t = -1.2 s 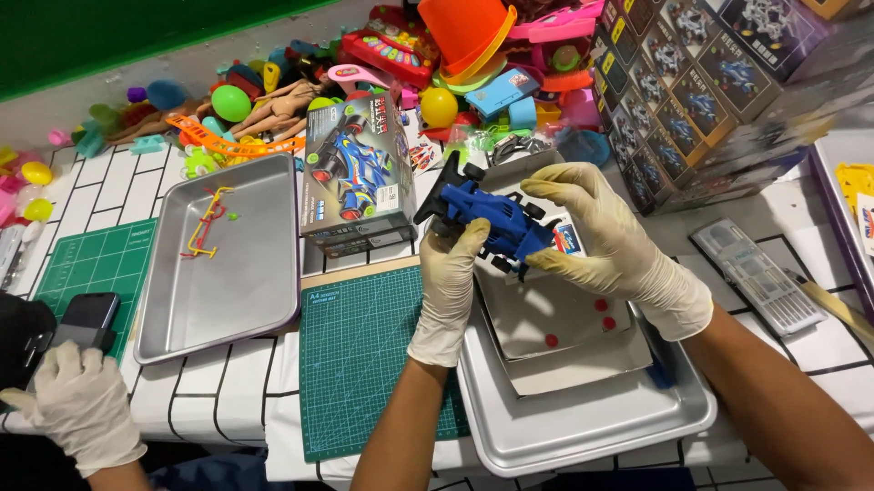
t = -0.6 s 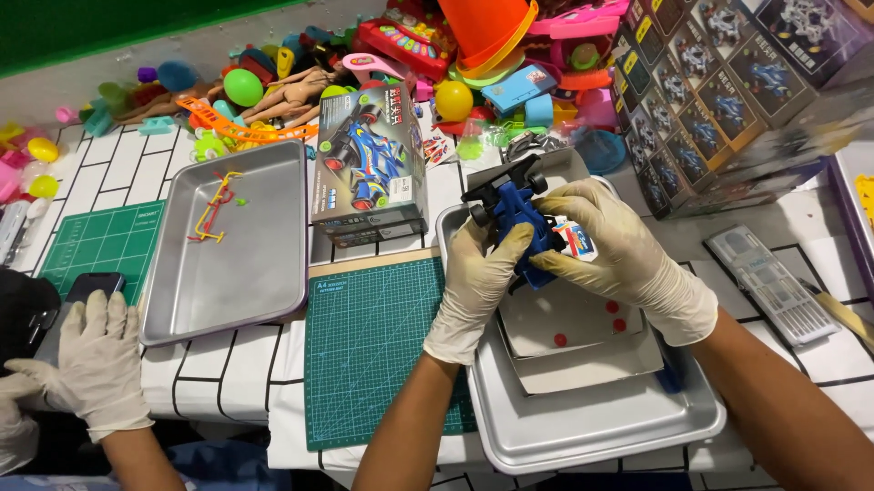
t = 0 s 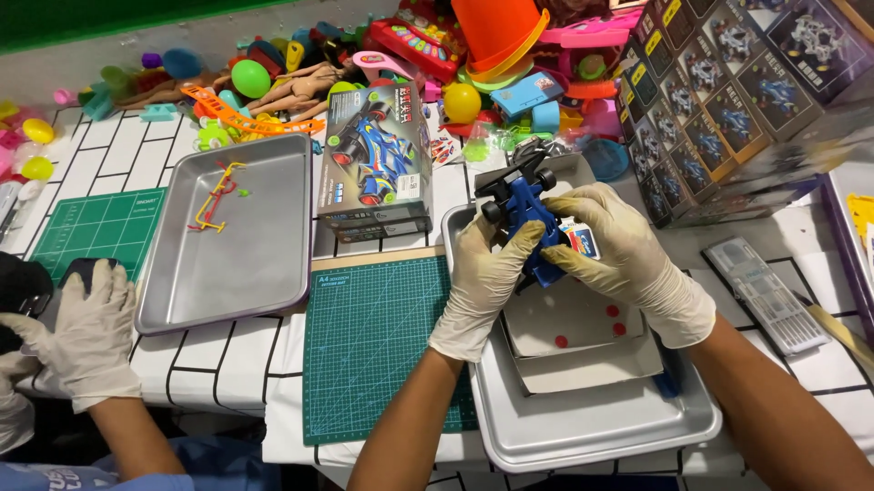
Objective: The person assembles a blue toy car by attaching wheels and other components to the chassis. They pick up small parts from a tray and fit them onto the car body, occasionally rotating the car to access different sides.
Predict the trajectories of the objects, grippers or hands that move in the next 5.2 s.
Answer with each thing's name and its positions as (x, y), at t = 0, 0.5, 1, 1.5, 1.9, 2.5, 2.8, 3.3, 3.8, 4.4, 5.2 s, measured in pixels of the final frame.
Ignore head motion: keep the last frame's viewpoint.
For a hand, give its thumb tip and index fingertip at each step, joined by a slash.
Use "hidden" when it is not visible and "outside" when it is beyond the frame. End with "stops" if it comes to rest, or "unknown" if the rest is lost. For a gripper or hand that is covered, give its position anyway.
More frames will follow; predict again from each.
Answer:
blue toy car: (527, 218) (482, 208) (480, 210) (479, 213) (474, 215) (501, 218) (512, 223) (519, 237) (537, 249) (542, 260) (539, 257)
colorful sticker sheet: (578, 241) (553, 249) (554, 251) (561, 199) (557, 193) (540, 204) stops
small red roller wheel: hidden (579, 278) (579, 278) (579, 278) (579, 278) hidden hidden hidden (578, 196) stops
left hand: (558, 215)/(540, 198) (498, 203)/(474, 189) (497, 214)/(469, 197) (495, 213)/(468, 197) (478, 222)/(456, 206) (512, 214)/(496, 195) (526, 222)/(513, 201) (537, 239)/(524, 214) (555, 249)/(542, 229) (560, 260)/(541, 250) (556, 258)/(540, 244)
right hand: (542, 252)/(548, 207) (569, 228)/(570, 208) (561, 276)/(574, 228) (572, 244)/(563, 237) (574, 234)/(569, 231) (582, 280)/(579, 263) (574, 284)/(583, 269) (585, 271)/(583, 266) (580, 195)/(596, 164) (575, 200)/(586, 196) (573, 198)/(586, 192)

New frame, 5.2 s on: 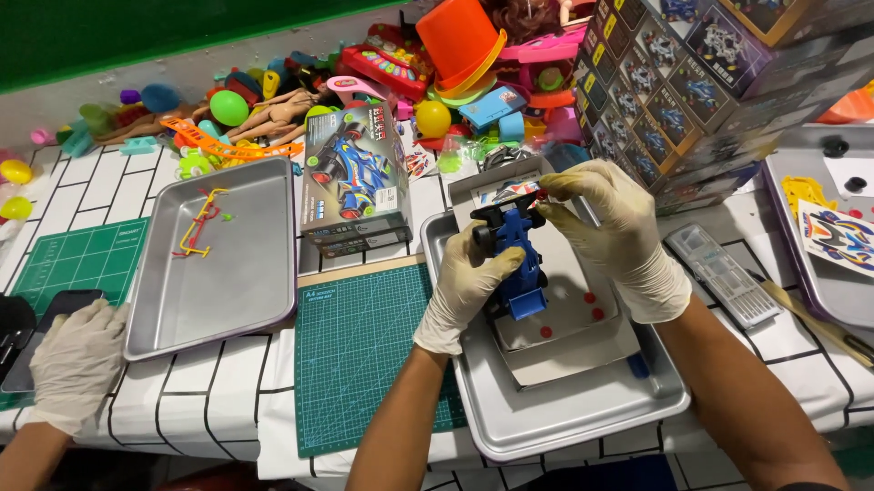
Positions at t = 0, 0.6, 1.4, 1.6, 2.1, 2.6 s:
blue toy car: (515, 254) (524, 246) (535, 239) (528, 235) (520, 245) (517, 254)
small red roller wheel: (542, 194) (537, 180) (565, 179) (552, 176) (532, 204) (534, 209)
left hand: (530, 253)/(514, 242) (534, 242)/(510, 205) (524, 236)/(481, 186) (513, 231)/(474, 187) (487, 226)/(474, 204) (474, 226)/(470, 215)
right hand: (539, 196)/(549, 189) (543, 224)/(545, 181) (544, 253)/(557, 188) (538, 247)/(552, 184) (537, 245)/(548, 198) (545, 249)/(550, 203)

